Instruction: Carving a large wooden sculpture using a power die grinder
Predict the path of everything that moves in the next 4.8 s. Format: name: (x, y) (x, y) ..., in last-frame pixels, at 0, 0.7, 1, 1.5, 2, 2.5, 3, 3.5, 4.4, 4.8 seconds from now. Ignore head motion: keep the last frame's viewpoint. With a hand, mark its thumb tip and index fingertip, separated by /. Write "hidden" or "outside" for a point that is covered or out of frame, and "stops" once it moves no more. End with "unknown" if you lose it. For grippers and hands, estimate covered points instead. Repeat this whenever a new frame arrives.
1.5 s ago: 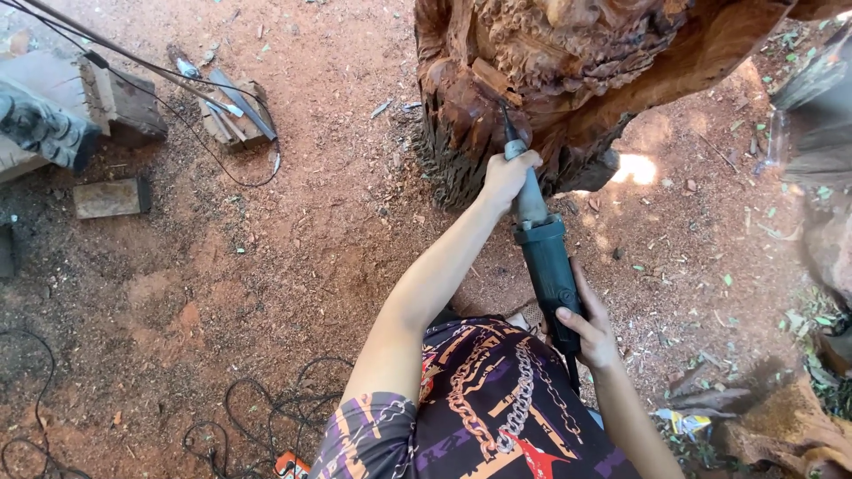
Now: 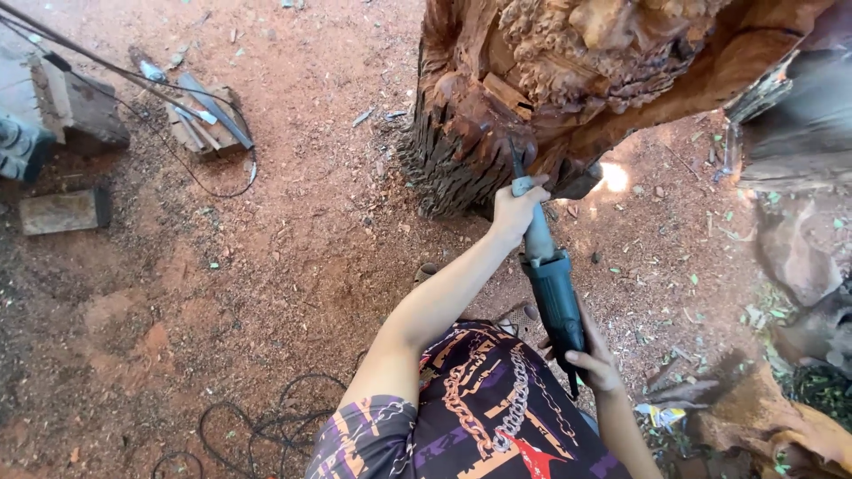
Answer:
dark teal die grinder with grey neck: (546, 271) (537, 271) (536, 273) (532, 274) (532, 272) (525, 254) (527, 254) (559, 289) (563, 362) (560, 394)
left hand: (550, 191)/(551, 187) (549, 194)/(552, 186) (548, 195)/(551, 188) (544, 196)/(548, 190) (548, 193)/(547, 190) (538, 176)/(527, 184) (539, 178)/(527, 186) (555, 220)/(556, 210) (567, 310)/(565, 296) (339, 407)/(339, 414)
right hand: (565, 353)/(577, 293) (541, 345)/(566, 302) (543, 346)/(566, 301) (543, 342)/(557, 301) (539, 337)/(554, 299) (533, 320)/(547, 286) (537, 319)/(551, 284) (583, 351)/(586, 311) (554, 405)/(551, 360) (550, 427)/(534, 399)

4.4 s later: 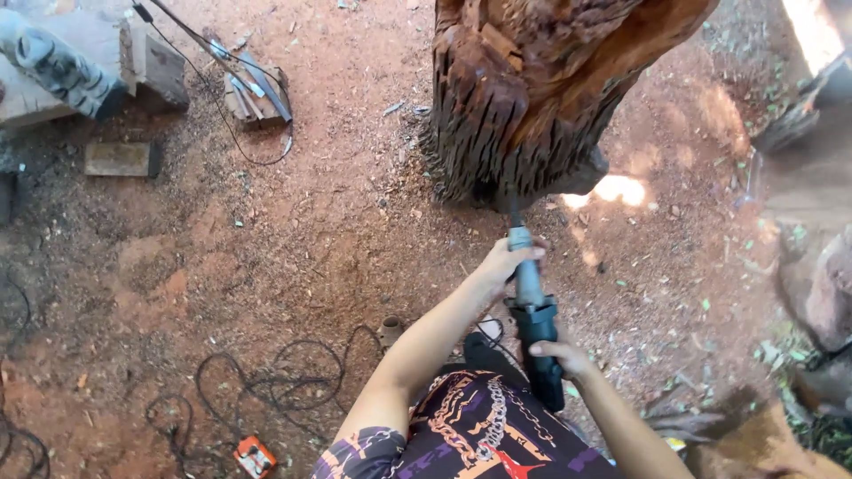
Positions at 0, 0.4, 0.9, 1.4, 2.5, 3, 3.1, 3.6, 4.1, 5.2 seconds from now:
dark teal die grinder with grey neck: (532, 310) (526, 340) (532, 343) (588, 353) (551, 321) (584, 312) (590, 311) (622, 302) (544, 345) (558, 179)
left hand: (540, 254)/(541, 244) (321, 346)/(320, 356) (323, 371)/(322, 372) (349, 340)/(348, 340) (335, 395)/(336, 398) (363, 440)/(360, 441) (386, 476)/outside (349, 445)/(355, 458) (453, 300)/(459, 287) (549, 104)/(541, 116)
right hand: (519, 352)/(525, 315) (511, 368)/(501, 348) (531, 371)/(510, 344) (577, 384)/(559, 345) (548, 348)/(533, 324) unknown

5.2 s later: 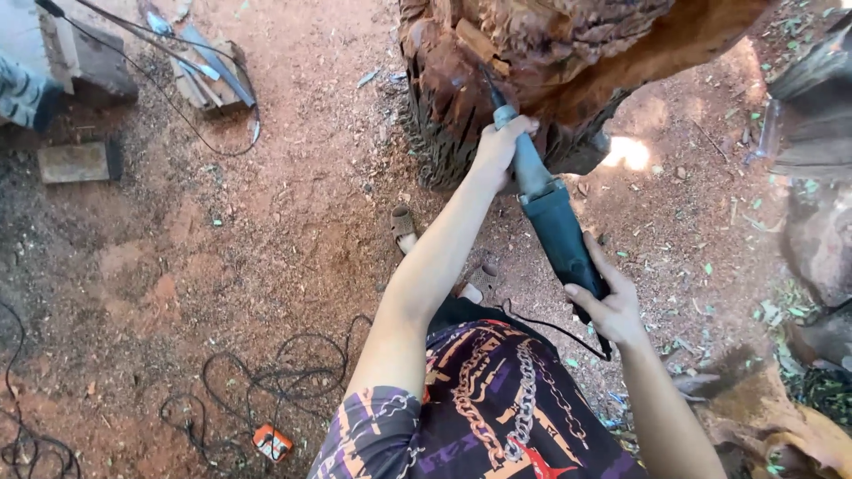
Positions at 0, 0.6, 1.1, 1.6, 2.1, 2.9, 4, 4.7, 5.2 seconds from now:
dark teal die grinder with grey neck: (549, 210) (555, 216) (558, 218) (559, 218) (558, 216) (503, 205) (502, 201) (510, 203) (514, 208)
left hand: (536, 120)/(528, 133) (546, 130)/(538, 140) (549, 133)/(541, 143) (547, 129)/(537, 141) (547, 130)/(538, 141) (500, 116)/(508, 113) (502, 112)/(499, 110) (508, 113)/(507, 113) (519, 121)/(511, 127)
right hand: (574, 285)/(592, 238) (573, 290)/(592, 240) (582, 292)/(599, 244) (581, 291)/(599, 241) (579, 290)/(598, 238) (509, 286)/(537, 239) (507, 280)/(536, 230) (518, 282)/(546, 232) (518, 288)/(542, 239)

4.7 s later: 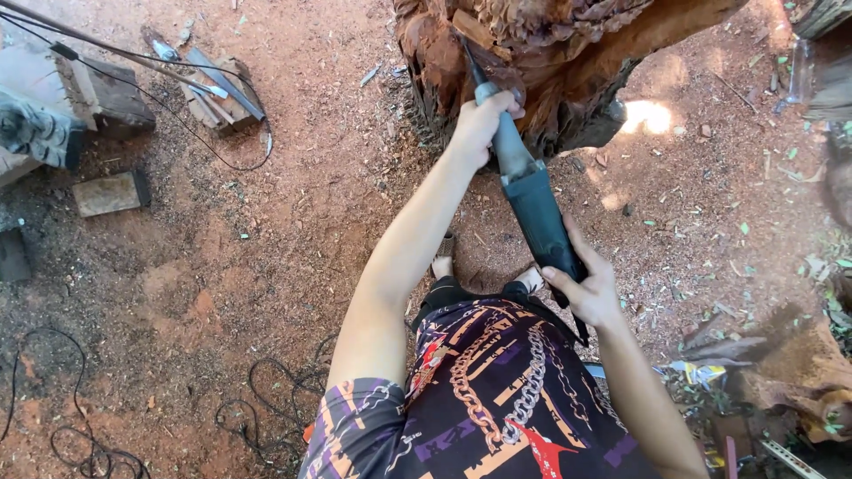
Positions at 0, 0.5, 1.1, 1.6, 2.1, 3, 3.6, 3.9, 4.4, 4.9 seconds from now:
dark teal die grinder with grey neck: (528, 193) (533, 198) (539, 195) (545, 198) (547, 196) (544, 202) (552, 206) (557, 208) stops
left hand: (517, 102)/(516, 102) (529, 109)/(522, 116) (528, 107)/(516, 114) (531, 108)/(524, 115) (531, 109)/(524, 117) (533, 111)/(529, 118) (539, 122)/(529, 130) (540, 123)/(533, 133) (551, 125)/(543, 136) (552, 126)/(543, 135)
right hand: (545, 271)/(569, 218) (545, 276)/(565, 225) (557, 270)/(574, 216) (569, 268)/(585, 216) (569, 272)/(585, 221) (561, 277)/(578, 225) (578, 279)/(594, 230) (581, 279)/(596, 230) stops

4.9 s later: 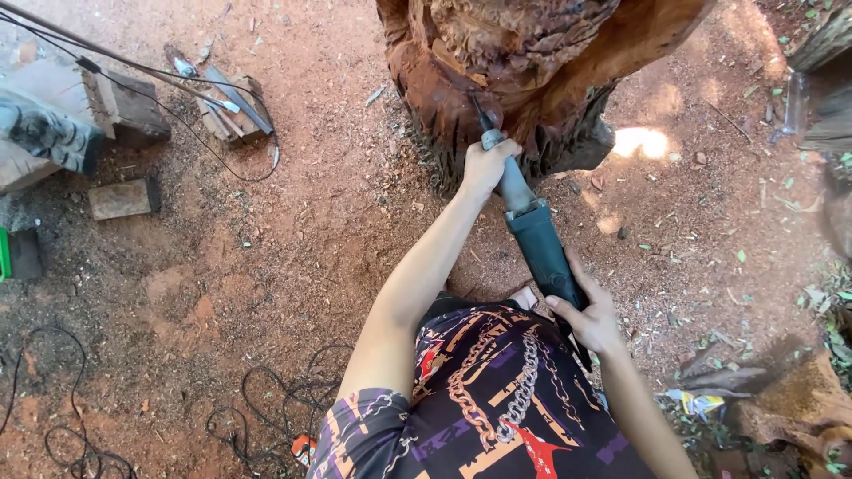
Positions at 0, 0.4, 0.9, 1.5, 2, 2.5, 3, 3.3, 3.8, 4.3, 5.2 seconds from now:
dark teal die grinder with grey neck: (531, 226) (532, 228) (536, 232) (512, 227) (509, 216) (524, 217) (532, 211) (532, 212) (531, 215) (530, 218) (521, 216)
left hand: (521, 147)/(514, 155) (524, 150)/(514, 159) (535, 155)/(519, 159) (509, 149)/(497, 156) (503, 134)/(494, 142) (509, 137)/(500, 144) (511, 130)/(504, 140) (509, 135)/(498, 146) (511, 139)/(498, 148) (510, 141)/(498, 149) (503, 139)/(496, 145)
right hand: (552, 296)/(567, 249) (551, 299)/(569, 253) (547, 300)/(568, 255) (526, 299)/(545, 253) (528, 287)/(546, 238) (551, 286)/(562, 238) (560, 282)/(569, 229) (566, 277)/(574, 225) (558, 282)/(567, 232) (555, 285)/(566, 233) (543, 287)/(559, 242)

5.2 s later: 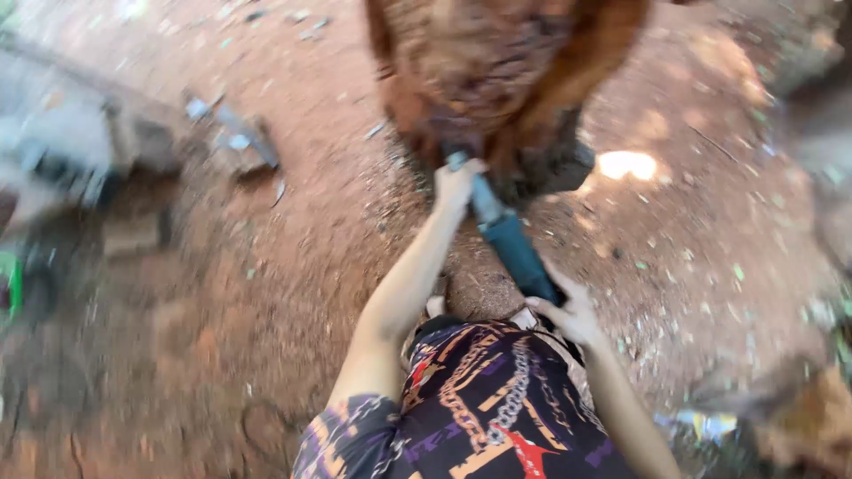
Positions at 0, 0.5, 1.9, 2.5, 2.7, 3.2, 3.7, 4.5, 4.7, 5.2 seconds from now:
dark teal die grinder with grey neck: (503, 234) (369, 266) (511, 293) (504, 252) (502, 249) (510, 251) (502, 252) (518, 241) (523, 237) (521, 234)
left hand: (484, 163)/(478, 170) (330, 223)/(328, 214) (509, 216)/(507, 203) (498, 177)/(486, 187) (495, 173)/(486, 183) (501, 177)/(490, 185) (488, 178)/(481, 186) (489, 171)/(482, 178) stops
right hand: (525, 301)/(539, 257) (420, 310)/(415, 286) (519, 365)/(540, 324) (524, 320)/(539, 276) (522, 317)/(537, 272) (530, 317)/(545, 274) (525, 319)/(538, 273) (550, 302)/(557, 257) (554, 300)/(558, 251) (562, 297)/(563, 249)

